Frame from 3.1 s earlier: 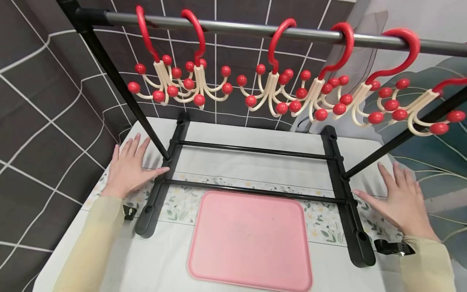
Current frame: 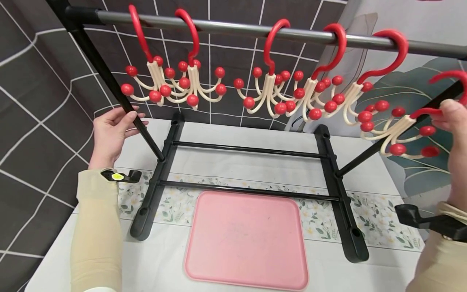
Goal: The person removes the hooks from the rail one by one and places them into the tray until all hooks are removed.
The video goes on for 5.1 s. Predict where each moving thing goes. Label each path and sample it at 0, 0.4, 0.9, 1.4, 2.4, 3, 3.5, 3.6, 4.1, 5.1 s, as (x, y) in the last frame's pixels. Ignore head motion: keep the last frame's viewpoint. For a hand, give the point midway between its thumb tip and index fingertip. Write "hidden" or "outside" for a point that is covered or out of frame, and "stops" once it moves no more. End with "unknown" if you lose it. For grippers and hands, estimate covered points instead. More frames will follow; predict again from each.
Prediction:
red and cream multi-prong hook: hidden (372, 142) (321, 163) (287, 176) (221, 212) (215, 212) stops

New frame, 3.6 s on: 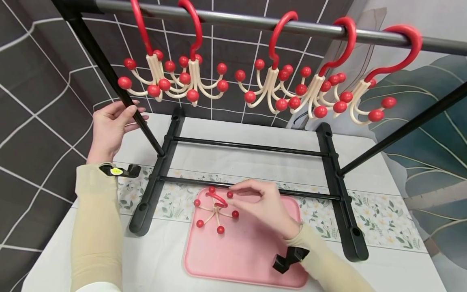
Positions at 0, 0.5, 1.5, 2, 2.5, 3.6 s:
red and cream multi-prong hook: (361, 90) (361, 90) (361, 90) (361, 90) (360, 91) (370, 85)
right hand: (234, 196) (283, 160) (401, 110) (424, 64) (413, 53) (434, 46)

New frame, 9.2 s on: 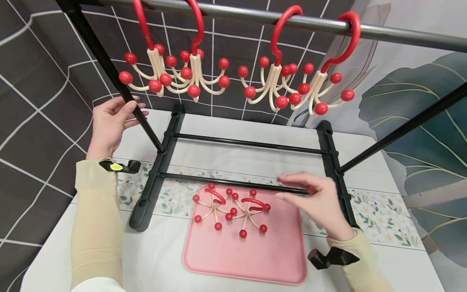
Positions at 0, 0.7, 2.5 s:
right hand: (284, 189) (371, 106) (378, 31)

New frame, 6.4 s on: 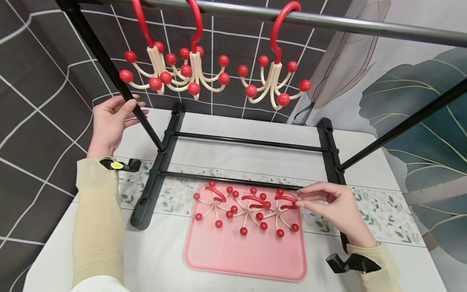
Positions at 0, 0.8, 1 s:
right hand: (305, 198) (333, 122) (333, 104)

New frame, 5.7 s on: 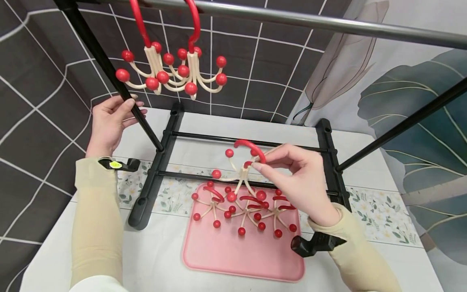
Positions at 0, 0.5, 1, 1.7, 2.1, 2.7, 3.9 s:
red and cream multi-prong hook: (244, 174) (219, 206) (204, 230) (207, 239) stops
right hand: (262, 166) (237, 203) (216, 230) (214, 240) (216, 239) (225, 218) (239, 92)

